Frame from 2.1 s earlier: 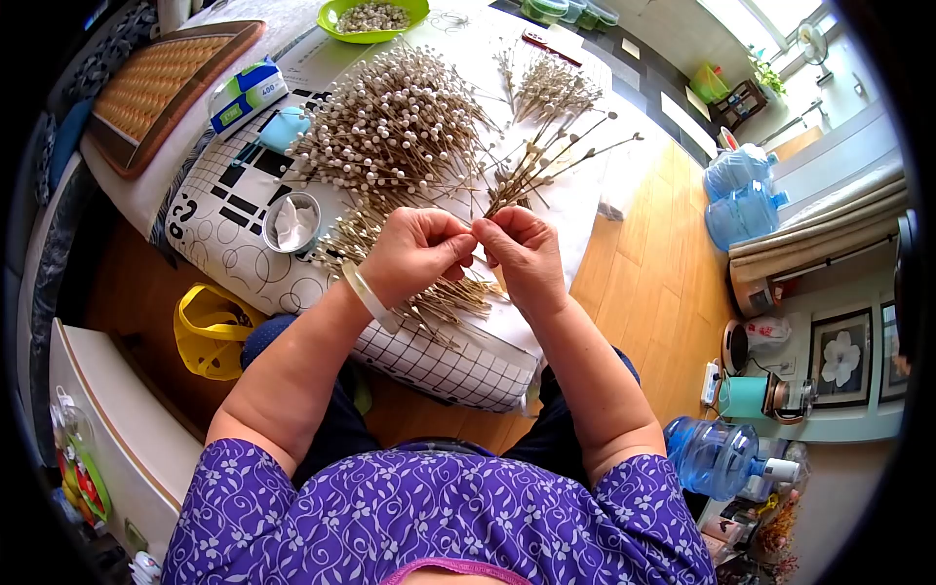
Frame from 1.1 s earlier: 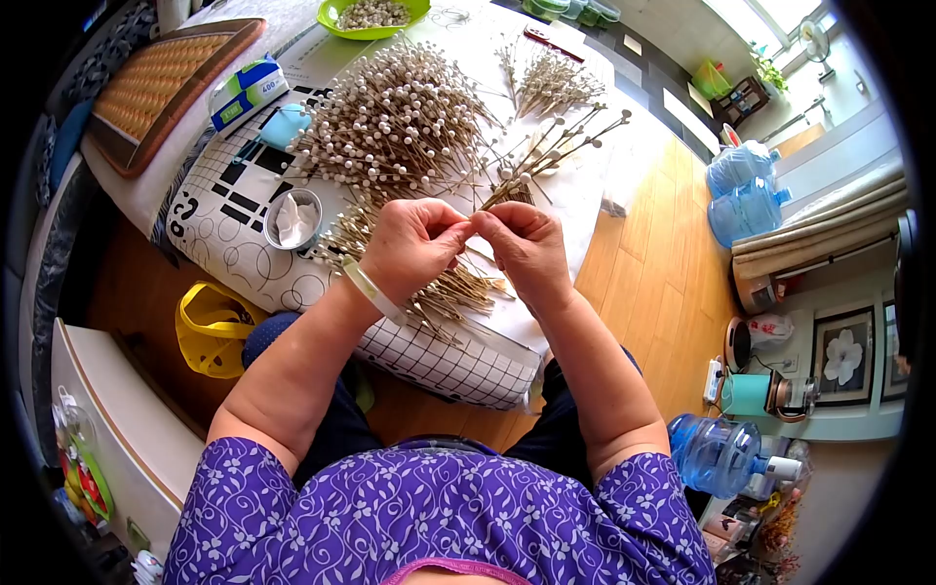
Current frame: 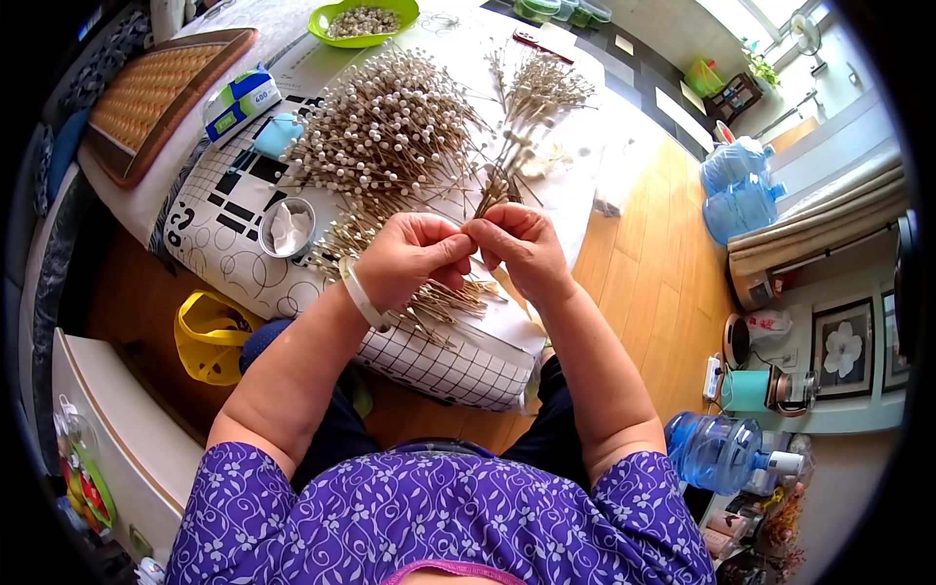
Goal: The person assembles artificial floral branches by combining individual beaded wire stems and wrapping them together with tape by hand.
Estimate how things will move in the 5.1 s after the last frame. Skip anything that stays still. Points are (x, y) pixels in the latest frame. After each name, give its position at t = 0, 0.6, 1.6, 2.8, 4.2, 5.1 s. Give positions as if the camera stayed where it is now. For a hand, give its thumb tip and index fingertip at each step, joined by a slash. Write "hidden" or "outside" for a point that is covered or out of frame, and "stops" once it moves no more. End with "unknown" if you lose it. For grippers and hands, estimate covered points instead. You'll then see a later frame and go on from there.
beaded floral branch: (506, 161) (507, 150) (472, 143) (454, 141) (451, 134) (466, 142)
left hand: (467, 237)/(472, 250) (474, 248)/(480, 250) (462, 217)/(467, 215) (460, 217)/(466, 213) (461, 220)/(467, 217) (465, 221)/(467, 225)
right hand: (479, 224)/(477, 233) (479, 228)/(478, 233) (465, 239)/(468, 234) (461, 236)/(464, 231) (457, 238)/(459, 237) (463, 244)/(460, 230)

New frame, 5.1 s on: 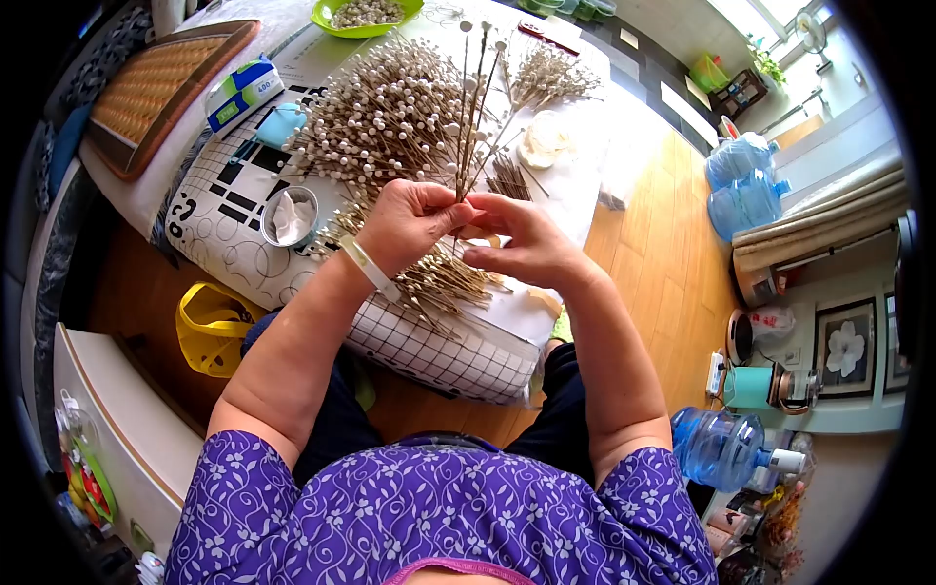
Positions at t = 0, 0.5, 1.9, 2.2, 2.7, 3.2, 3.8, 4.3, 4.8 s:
beaded floral branch: (472, 129) (432, 127) (456, 124) (456, 122) (452, 129) (436, 126) (450, 119) (456, 118) (486, 124)
right hand: (469, 232)/(466, 217) (458, 233)/(462, 232) (469, 243)/(470, 243) (470, 243)/(472, 240) (465, 239)/(468, 242) (463, 246)/(463, 244) (463, 243)/(465, 243) (469, 240)/(468, 237) (472, 238)/(473, 240)

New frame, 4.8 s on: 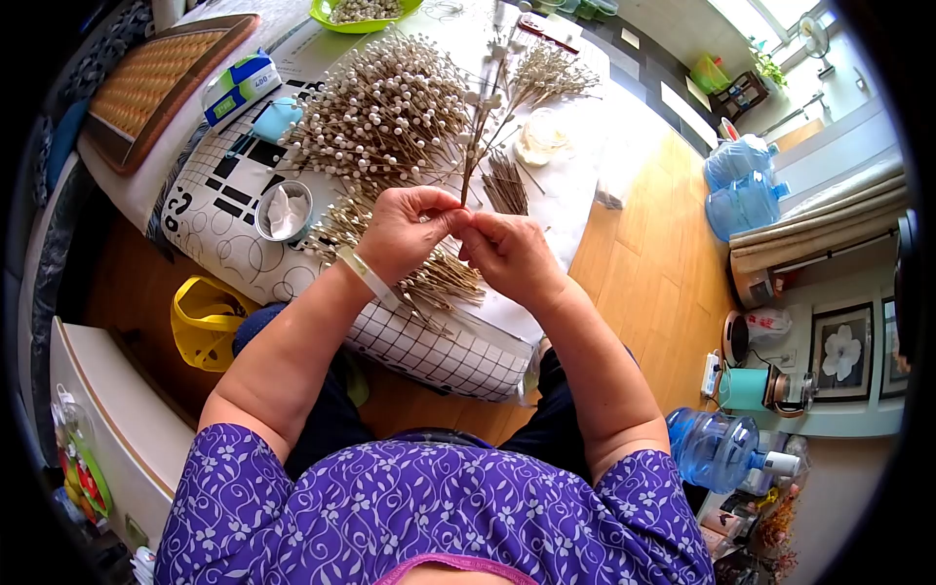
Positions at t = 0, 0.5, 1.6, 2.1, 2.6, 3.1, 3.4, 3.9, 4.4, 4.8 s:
beaded floral branch: (481, 120) (460, 127) (440, 118) (399, 115) (408, 124) (405, 125) (406, 125) (407, 126) (408, 126) (412, 115)
short thin stick: hidden hidden (583, 144) (592, 128) (467, 221) (463, 220) (467, 218) (468, 217) (469, 218) (569, 152)
left hand: (464, 220)/(465, 217) (467, 216)/(467, 221) (464, 201)/(467, 212) (441, 179)/(449, 189) (446, 182)/(451, 193) stops
right hand: (465, 234)/(466, 236) (481, 217)/(487, 239) (582, 148)/(590, 153) (595, 147)/(592, 147) (487, 244)/(487, 245) (483, 242)/(483, 243) (488, 242)/(488, 243) (486, 241)/(487, 239) (487, 237)/(490, 238) (574, 171)/(574, 174)

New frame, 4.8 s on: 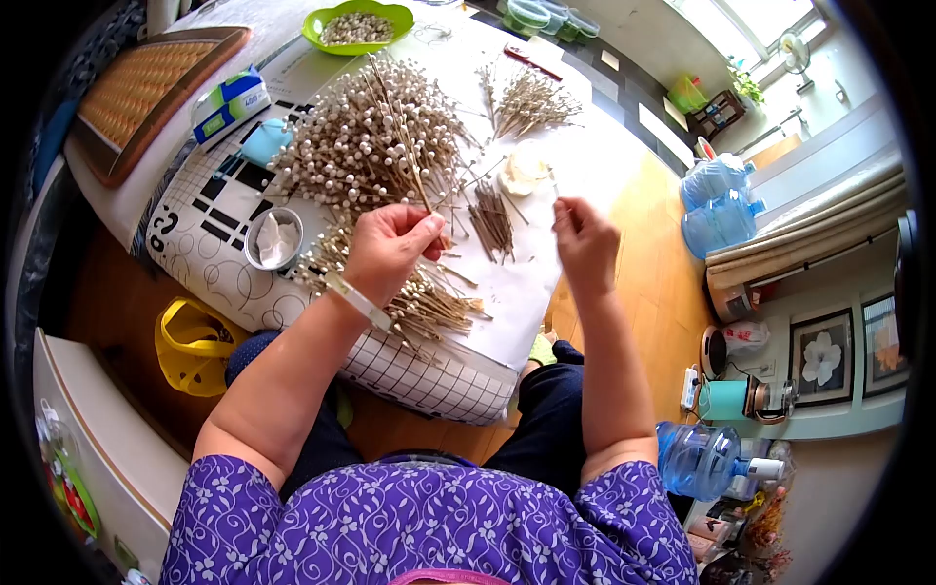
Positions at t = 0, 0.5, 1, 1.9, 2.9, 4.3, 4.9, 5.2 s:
beaded floral branch: (408, 151) (434, 158) (470, 162) (501, 175) (552, 57) hidden hidden hidden
strip of tan floral tape: hidden hidden (483, 288) (503, 300) (571, 307) hidden hidden hidden
left hand: (441, 220)/(441, 231) (447, 227)/(446, 234) (465, 269)/(462, 274) (475, 282)/(484, 273) (530, 103)/(523, 99) (429, 248)/(430, 249) (408, 199)/(416, 204) (401, 203)/(408, 199)
right hand: (561, 206)/(560, 208) (552, 173)/(561, 183) (454, 240)/(460, 250) (487, 234)/(479, 249) (581, 265)/(562, 255) (464, 205)/(463, 206) (450, 213)/(448, 216) (454, 197)/(455, 185)

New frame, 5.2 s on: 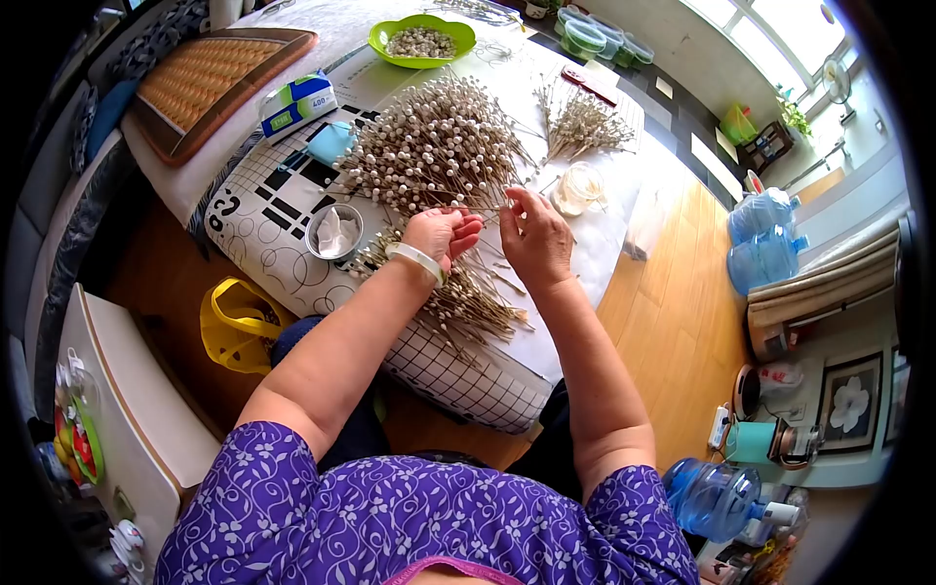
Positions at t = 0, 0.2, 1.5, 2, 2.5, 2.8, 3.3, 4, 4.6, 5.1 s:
small bunch of beaded wire stems: hidden hidden (524, 194) (500, 194) (431, 149) (416, 136) (419, 131) (423, 140) (459, 149) (463, 157)
left hand: (458, 212)/(465, 209) (456, 212)/(465, 212) (455, 196)/(463, 189) (486, 202)/(501, 197) (457, 186)/(469, 198) (444, 182)/(452, 187) (446, 184)/(455, 186) (449, 193)/(454, 196) (483, 214)/(489, 216) (480, 215)/(486, 222)
right hand: (508, 210)/(510, 198) (497, 210)/(496, 201) (531, 199)/(525, 209) (527, 216)/(519, 221) (502, 278)/(519, 275) (508, 275)/(518, 276) (511, 277)/(522, 279) (532, 283)/(535, 280) (517, 276)/(529, 280) (502, 280)/(514, 282)

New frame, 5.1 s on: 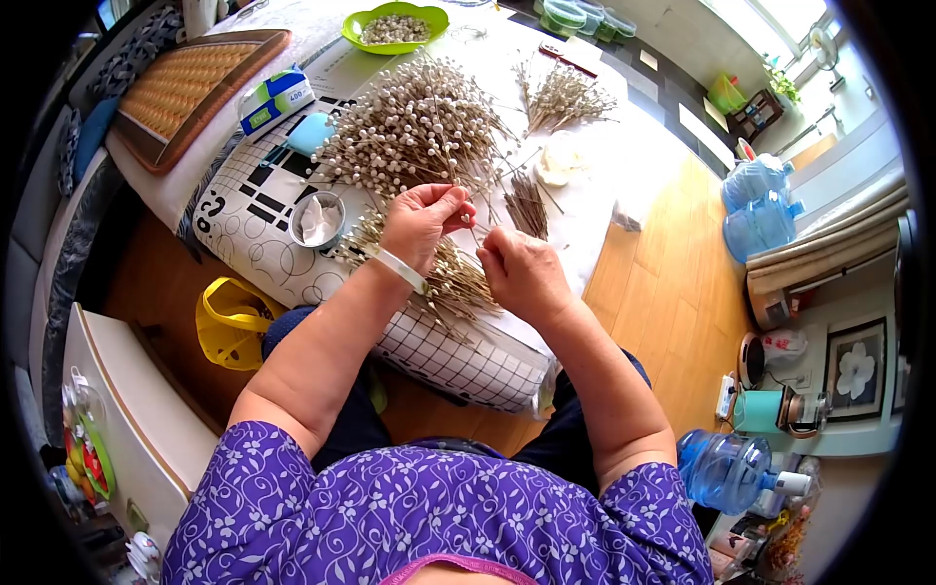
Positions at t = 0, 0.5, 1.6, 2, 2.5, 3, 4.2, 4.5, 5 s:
small bunch of beaded wire stems: (436, 132) (499, 165) (538, 189) (448, 119) (406, 101) (420, 110) (512, 145) (509, 143) (523, 140)
left hand: (457, 188)/(464, 194) (491, 227)/(496, 235) (504, 253)/(503, 259) (443, 182)/(446, 186) (420, 162)/(426, 164) (421, 160)/(429, 162) (493, 219)/(500, 225) stops
right hand: (485, 252)/(498, 253) (501, 219)/(500, 227) (549, 182)/(542, 185) (485, 258)/(491, 254) (508, 254)/(514, 251) (564, 223)/(562, 223) (501, 208)/(503, 216) stops

